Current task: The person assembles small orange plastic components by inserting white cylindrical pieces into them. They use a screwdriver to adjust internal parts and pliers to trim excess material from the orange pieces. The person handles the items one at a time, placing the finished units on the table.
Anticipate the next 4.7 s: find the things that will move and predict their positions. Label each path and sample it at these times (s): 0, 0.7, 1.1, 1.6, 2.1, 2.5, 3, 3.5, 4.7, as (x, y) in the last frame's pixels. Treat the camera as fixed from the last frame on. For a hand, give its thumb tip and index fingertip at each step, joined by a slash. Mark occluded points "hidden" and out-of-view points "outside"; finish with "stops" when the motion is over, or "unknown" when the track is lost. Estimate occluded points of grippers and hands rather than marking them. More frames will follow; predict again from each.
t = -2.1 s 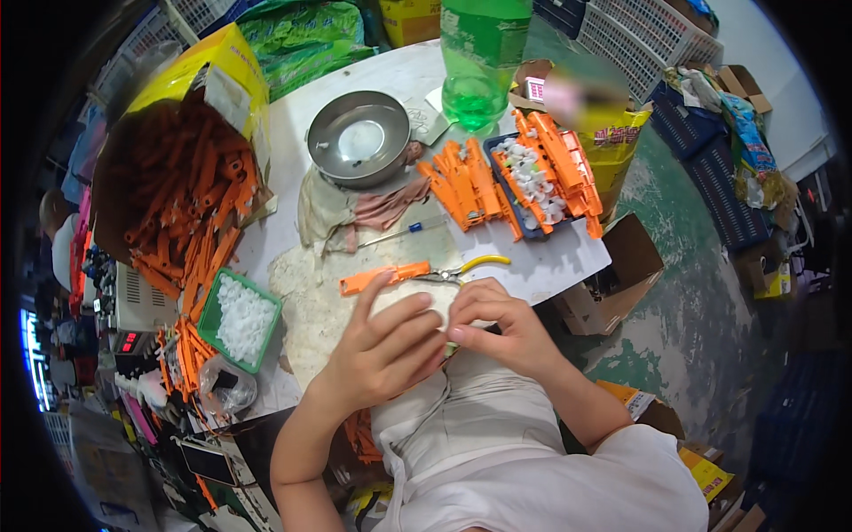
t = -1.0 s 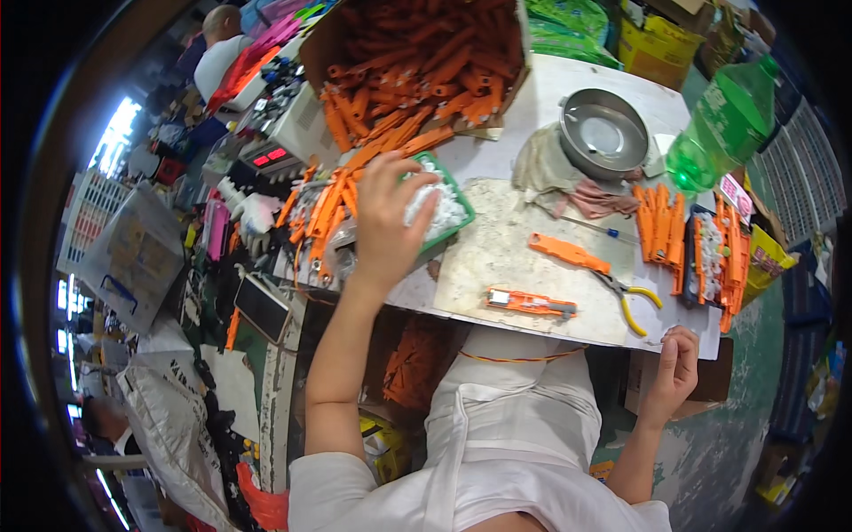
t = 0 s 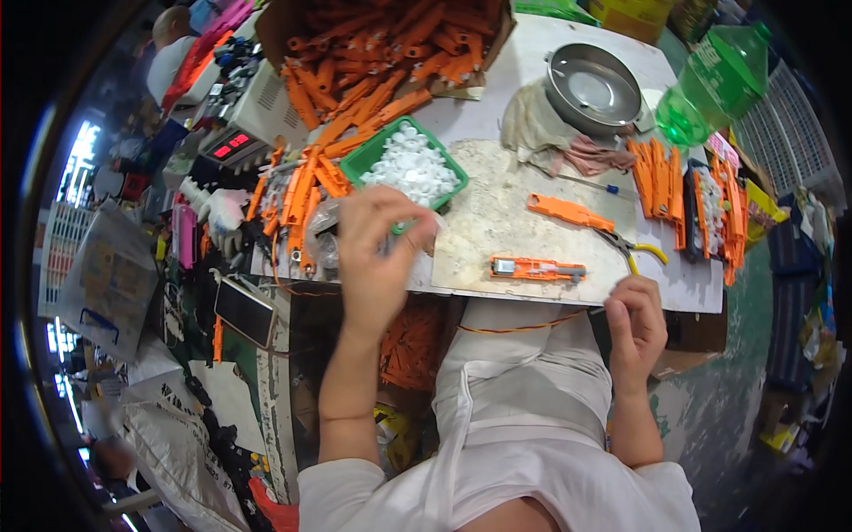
orange housing cover: (570, 213) (570, 213) (570, 213) (570, 213) (570, 213) (570, 213) (570, 213) (556, 208) (539, 264)
small white plastic gear: hidden (549, 302) (561, 301) (549, 298) (539, 289) (533, 272) hidden hidden hidden
left hand: (434, 232)/(426, 225) (530, 295)/(549, 294) (542, 303)/(564, 297) (534, 307)/(553, 304) (529, 294)/(545, 298) (513, 303)/(508, 292) (513, 302)/(516, 278) (510, 305)/(508, 267) (501, 282)/(505, 267)
right hand: (606, 305)/(611, 305) (560, 303)/(572, 294) (566, 293)/(576, 288) (557, 288)/(549, 283) (548, 297)/(554, 283) (542, 273)/(545, 266) (531, 266)/(532, 259) (558, 231)/(561, 213) (565, 282)/(585, 268)

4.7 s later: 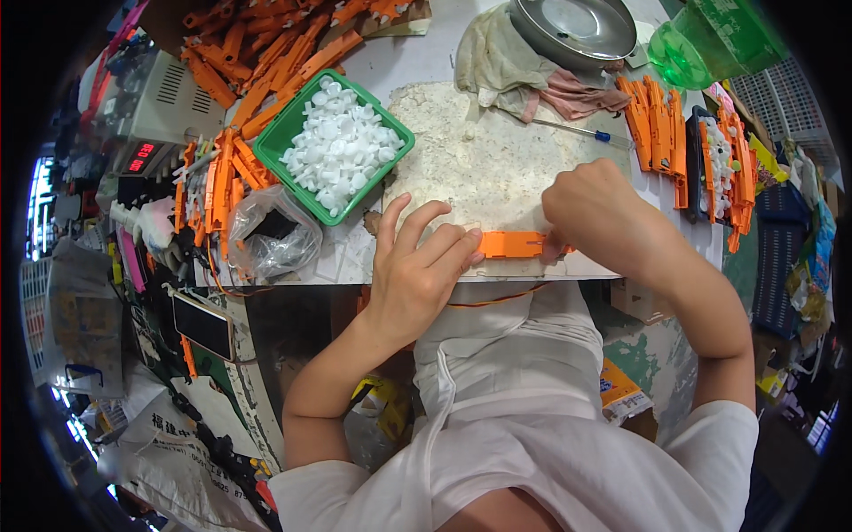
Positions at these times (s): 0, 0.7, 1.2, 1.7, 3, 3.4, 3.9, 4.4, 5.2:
orange housing half with motor: (519, 253) (522, 253) (583, 317) (591, 359) (567, 271) (532, 248) (549, 234) (531, 170) (602, 87)
orange housing cover: (519, 243) (519, 236) (566, 294) (571, 334) (547, 255) (516, 234) (529, 219) (513, 163) (590, 84)
yellow test connector with wires: hidden hidden hidden hidden hidden (599, 295) (568, 291) (552, 243) (609, 154)
left hand: (473, 256)/(476, 239) (471, 249)/(472, 224) (525, 317)/(524, 284) (568, 343)/(575, 315) (537, 278)/(560, 235) (527, 260)/(528, 216) (550, 244)/(531, 195) (538, 188)/(515, 152) (529, 193)/(520, 161)
right hand: (550, 249)/(573, 232) (554, 261)/(561, 225) (635, 280)/(600, 264) (603, 294)/(571, 296) (600, 200)/(583, 192) (607, 283)/(590, 272) (522, 300)/(562, 269) (521, 238)/(553, 229) (582, 129)/(601, 149)

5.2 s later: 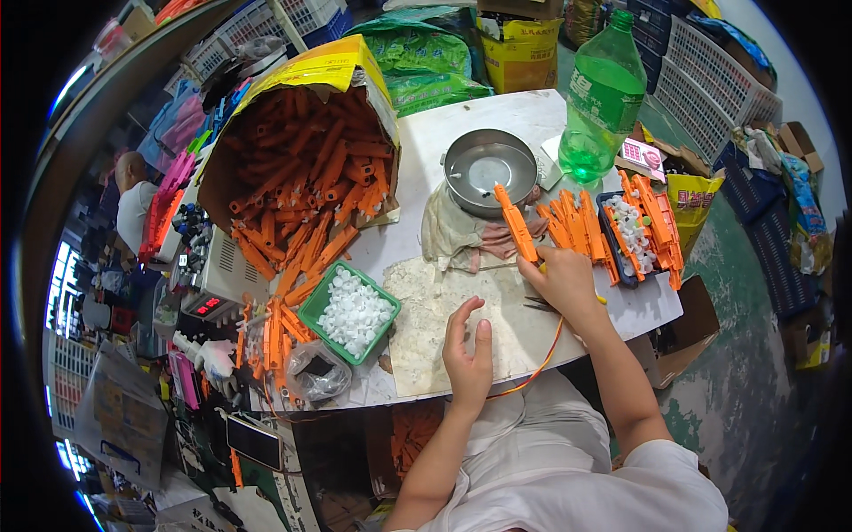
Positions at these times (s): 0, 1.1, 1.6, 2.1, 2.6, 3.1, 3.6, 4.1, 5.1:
assembled orange plastic unit: hidden hidden hidden hidden (320, 170) (451, 311) (466, 293) (469, 313) (474, 318)
yellow test connector with wires: (546, 270) (545, 272) (554, 274) (533, 386) (564, 352) (498, 331) (519, 334) hidden hidden
left hand: (485, 322)/(476, 301) (490, 322)/(486, 304) (493, 318)/(490, 298) (395, 241)/(383, 223) (305, 168)/(301, 161) (422, 271)/(431, 273) (452, 266)/(449, 248) (479, 318)/(451, 284) (499, 330)/(464, 289)
right hand: (519, 260)/(541, 268) (517, 263)/(538, 269) (519, 267)/(528, 263) (490, 406)/(500, 391) (527, 359)/(545, 344) (474, 348)/(500, 327) (489, 335)/(510, 326) (494, 352)/(517, 342) (492, 363)/(511, 345)

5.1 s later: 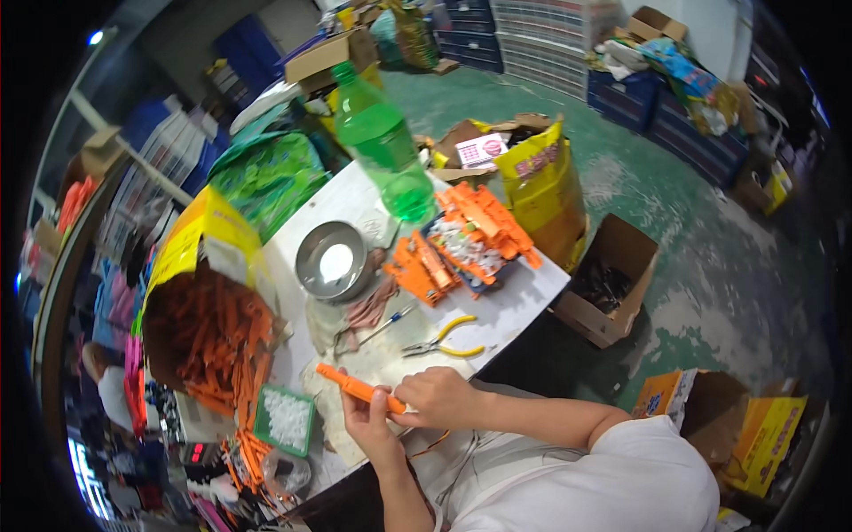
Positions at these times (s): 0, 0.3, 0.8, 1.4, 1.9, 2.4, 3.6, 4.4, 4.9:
assembled orange plastic unit: (361, 388) (374, 377) (379, 382) (356, 406) (363, 399) (380, 393) (376, 288) (360, 351) (352, 395)
yellow test connector with wires: hidden hidden (432, 396) (413, 410) (424, 413) (433, 415) (429, 314) (466, 365) (491, 399)
left hand: (381, 390)/(347, 369) (397, 379)/(360, 356) (399, 387)/(361, 363) (372, 414)/(347, 382) (377, 403)/(354, 381) (395, 399)/(371, 379) (381, 391)/(374, 377) (357, 396)/(340, 379) (361, 400)/(347, 384)
right hand: (396, 416)/(405, 395) (412, 405)/(424, 386) (417, 409)/(428, 392) (400, 426)/(415, 406) (407, 421)/(413, 405) (415, 425)/(425, 412) (392, 317)/(412, 311) (385, 382)/(401, 372) (472, 367)/(476, 346)

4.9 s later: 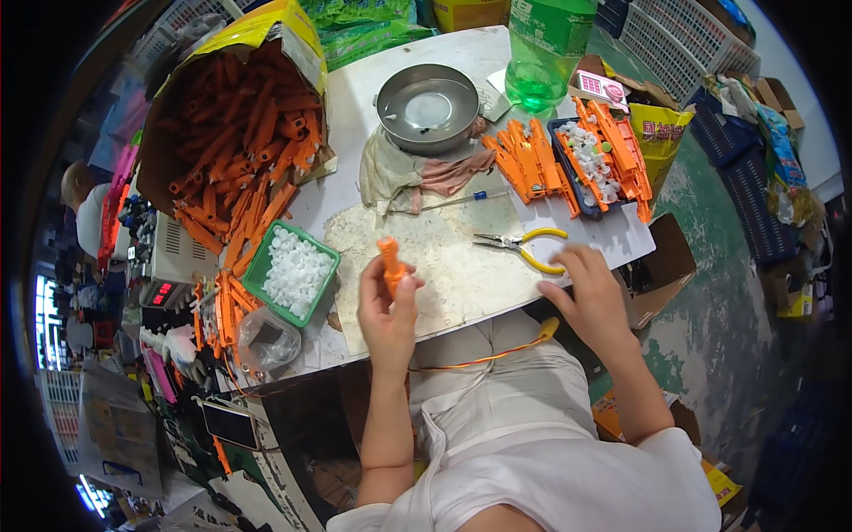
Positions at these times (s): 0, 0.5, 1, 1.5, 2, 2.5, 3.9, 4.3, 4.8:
assembled orange plastic unit: (393, 267) (423, 296) (439, 348) (402, 311) (427, 349) (432, 325) (418, 319) (398, 340) (297, 403)
yellow-handled pliers: (520, 246) (538, 234) (487, 305) (559, 256) (498, 325) (526, 252) (571, 214) (487, 236) (487, 236)
small white plastic nozzle: hidden hidden (463, 337) (532, 227) hidden hidden hidden hidden hidden
left hand: (405, 277)/(390, 252) (415, 301)/(428, 285) (446, 325)/(474, 321) (418, 319)/(415, 300) (433, 359)/(439, 335) (440, 339)/(439, 313) (429, 327)/(423, 308) (409, 351)/(401, 326) (297, 408)/(298, 382)
right hand: (542, 286)/(556, 265) (531, 238)/(539, 240) (507, 311)/(513, 296) (549, 268)/(565, 263) (514, 335)/(536, 321) (536, 261)/(547, 255) (570, 226)/(586, 219) (406, 269)/(400, 255) (275, 342)/(274, 334)

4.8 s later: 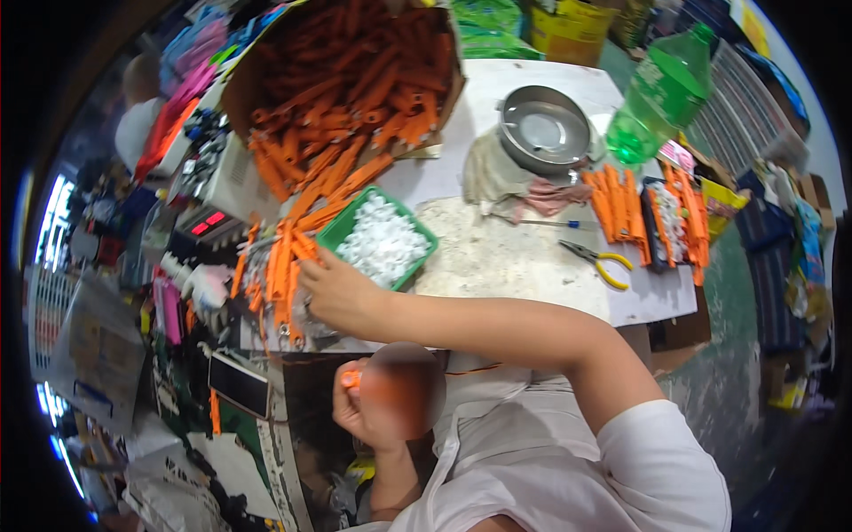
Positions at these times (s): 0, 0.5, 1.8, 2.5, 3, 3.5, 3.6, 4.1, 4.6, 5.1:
assembled orange plastic unit: (351, 382) (418, 356) (539, 338) (541, 343) (527, 342) (527, 349) (532, 349) (531, 355) (527, 378) (514, 348)
small white plastic nozzle: hidden hidden hidden hidden (569, 281) (545, 336) (545, 338) (545, 350) (533, 347) (524, 345)
left hand: (353, 388)/(355, 359) (423, 360)/(421, 338) (549, 351)/(543, 321) (548, 356)/(545, 326) (539, 354)/(529, 327) (535, 363)/(532, 334) (538, 362)/(535, 333) (541, 368)/(534, 340) (534, 385)/(535, 374) (524, 357)/(520, 338)
right hand: (327, 310)/(326, 302) (404, 330)/(404, 319) (552, 346)/(556, 333) (552, 354)/(556, 339) (583, 281)/(586, 269) (551, 347)/(554, 336) (549, 352)/(554, 339) (549, 357)/(554, 341) (563, 385)/(559, 372) (596, 268)/(606, 260)

